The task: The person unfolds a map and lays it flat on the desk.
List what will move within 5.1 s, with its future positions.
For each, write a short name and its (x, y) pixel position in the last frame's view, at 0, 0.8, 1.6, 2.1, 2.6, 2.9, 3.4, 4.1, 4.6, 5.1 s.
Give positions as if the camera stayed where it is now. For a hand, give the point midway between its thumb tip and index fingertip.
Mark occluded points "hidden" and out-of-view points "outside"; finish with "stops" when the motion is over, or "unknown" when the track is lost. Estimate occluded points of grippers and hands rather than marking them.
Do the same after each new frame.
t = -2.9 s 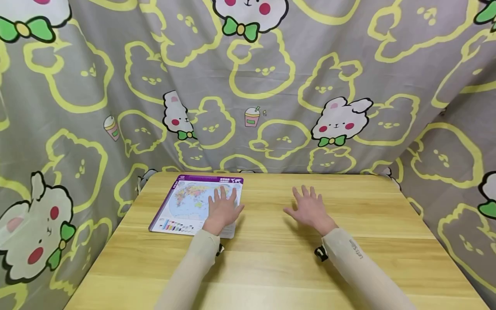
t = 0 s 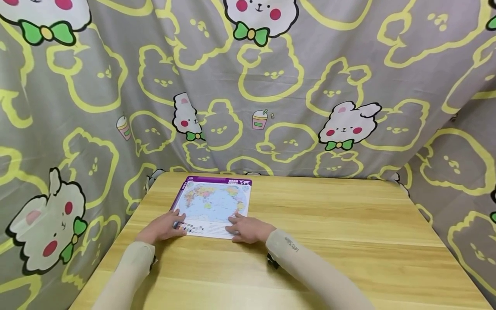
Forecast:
purple-edged folding world map: (211, 205) (224, 207) (238, 211) (246, 212) (254, 212) (258, 213) (263, 213) (270, 214) (276, 214) (279, 214)
left hand: (185, 227) (199, 229) (212, 232) (221, 233) (229, 234) (233, 234) (239, 235) (246, 236) (252, 236) (257, 239)
right hand: (228, 237) (243, 240) (259, 243) unknown

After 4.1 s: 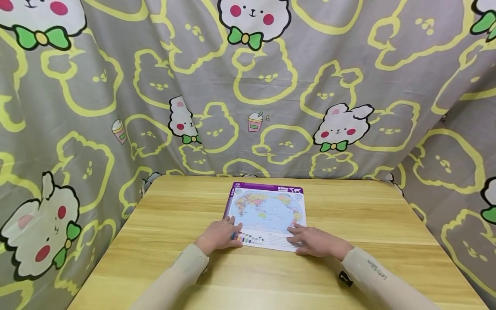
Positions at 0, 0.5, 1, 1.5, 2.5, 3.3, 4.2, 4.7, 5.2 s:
purple-edged folding world map: (266, 215) (272, 215) (275, 215) (279, 217) (276, 217) (273, 218) (270, 220) stops
left hand: (242, 238) (248, 238) (254, 240) (258, 242) unknown

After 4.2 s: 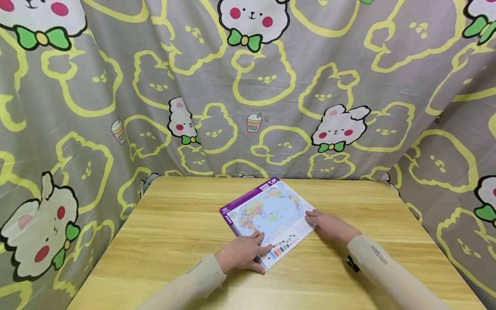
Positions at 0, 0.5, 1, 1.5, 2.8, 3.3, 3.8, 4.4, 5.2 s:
left hand: (270, 263) (274, 263) (276, 264) (278, 264) (258, 244) (242, 233) unknown
right hand: (312, 222) (310, 218) (309, 216) (308, 215) (300, 219) (287, 244) (275, 262) (274, 264) (279, 261)

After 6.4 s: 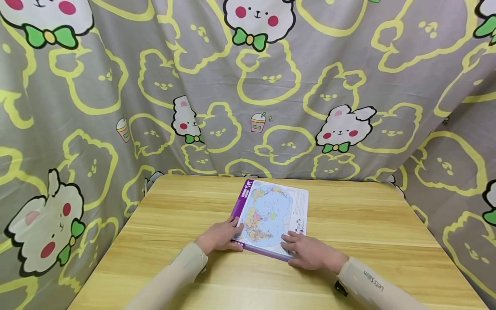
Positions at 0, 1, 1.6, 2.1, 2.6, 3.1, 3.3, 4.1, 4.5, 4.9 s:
purple-edged folding world map: (270, 219) (270, 215) (269, 212) (267, 210) stops
right hand: (285, 255) (289, 247) (288, 243) (285, 238) (284, 238) (283, 237) (278, 237) (251, 237) stops

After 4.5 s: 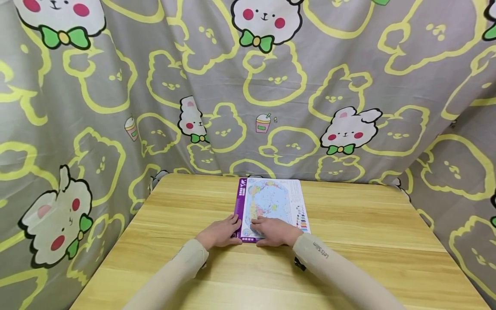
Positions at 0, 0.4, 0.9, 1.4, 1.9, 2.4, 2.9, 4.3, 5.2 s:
purple-edged folding world map: (271, 209) (271, 209) (271, 208) (273, 207) (276, 206) (278, 205) (281, 205) (284, 204) (283, 202)
right hand: (252, 237) (254, 237) (255, 235) (259, 228) (265, 221) (271, 218) (282, 214) (304, 210) (311, 209)

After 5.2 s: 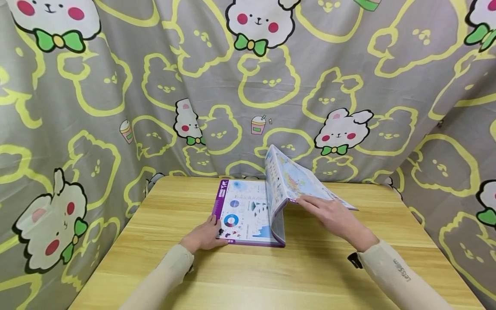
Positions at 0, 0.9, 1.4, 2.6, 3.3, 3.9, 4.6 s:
right hand: (306, 208) (315, 206) (320, 205) (329, 209) (335, 214) (339, 219) (342, 224)

